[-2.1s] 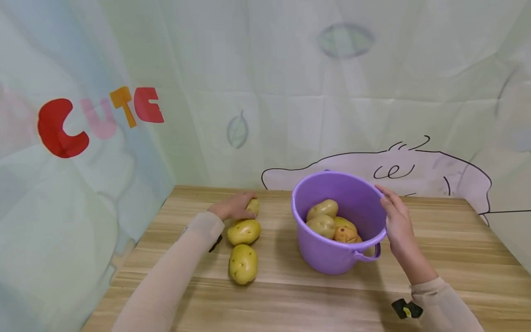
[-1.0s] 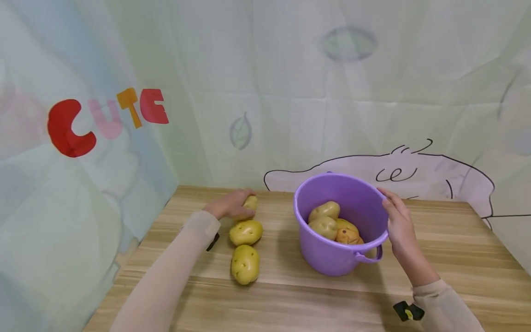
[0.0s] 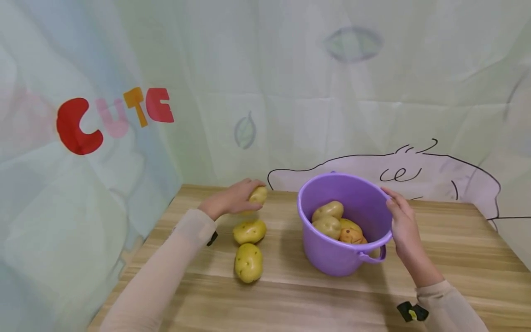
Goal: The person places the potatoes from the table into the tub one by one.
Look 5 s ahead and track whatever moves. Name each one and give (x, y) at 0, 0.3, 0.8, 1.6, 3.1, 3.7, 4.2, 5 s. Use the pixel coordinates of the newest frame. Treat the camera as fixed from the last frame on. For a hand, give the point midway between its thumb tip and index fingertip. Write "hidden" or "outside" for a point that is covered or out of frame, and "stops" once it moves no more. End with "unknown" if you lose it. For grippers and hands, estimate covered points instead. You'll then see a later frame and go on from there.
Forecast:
pale tan potato: (256, 196) (262, 194) (277, 189) (295, 185) (325, 205) (318, 204) stops
left hand: (254, 194) (261, 192) (276, 189) (295, 184) (325, 192) (313, 189) (298, 188) (279, 195)

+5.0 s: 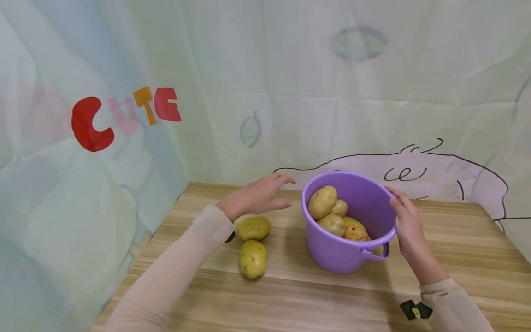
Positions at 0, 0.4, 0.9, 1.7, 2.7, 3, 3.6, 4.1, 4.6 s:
yellow oval potato: (254, 228) (254, 228) (254, 228) (256, 226) (256, 226) (258, 223) (259, 210) (267, 198) (278, 192)
left hand: (283, 193) (274, 205) (265, 220) (259, 226) (258, 225) (258, 222) (259, 210) (267, 200) (278, 193)

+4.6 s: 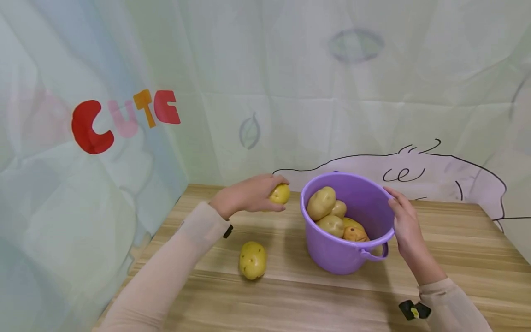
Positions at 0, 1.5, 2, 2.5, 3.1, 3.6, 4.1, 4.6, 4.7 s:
yellow oval potato: (276, 194) (328, 201) (341, 212) (347, 219) (353, 230) stops
left hand: (277, 195) (326, 201) (340, 213) (345, 220) (343, 214) (331, 206) (312, 203) (296, 203) (294, 204)

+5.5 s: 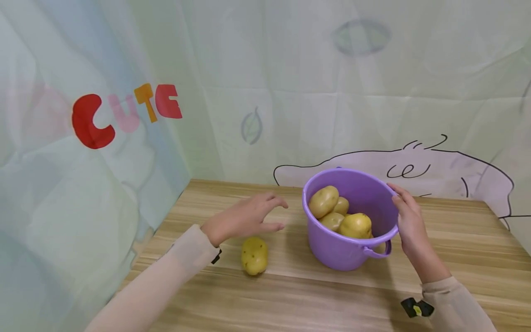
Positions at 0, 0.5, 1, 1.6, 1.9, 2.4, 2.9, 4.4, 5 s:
yellow potato with dark spots: (255, 255) (255, 255) (255, 255) (257, 257) (257, 256) (257, 256) (257, 254) (266, 215) (281, 198)
left hand: (276, 216) (269, 232) (263, 242) (260, 252) (260, 253) (259, 254) (257, 253) (267, 213) (280, 198)

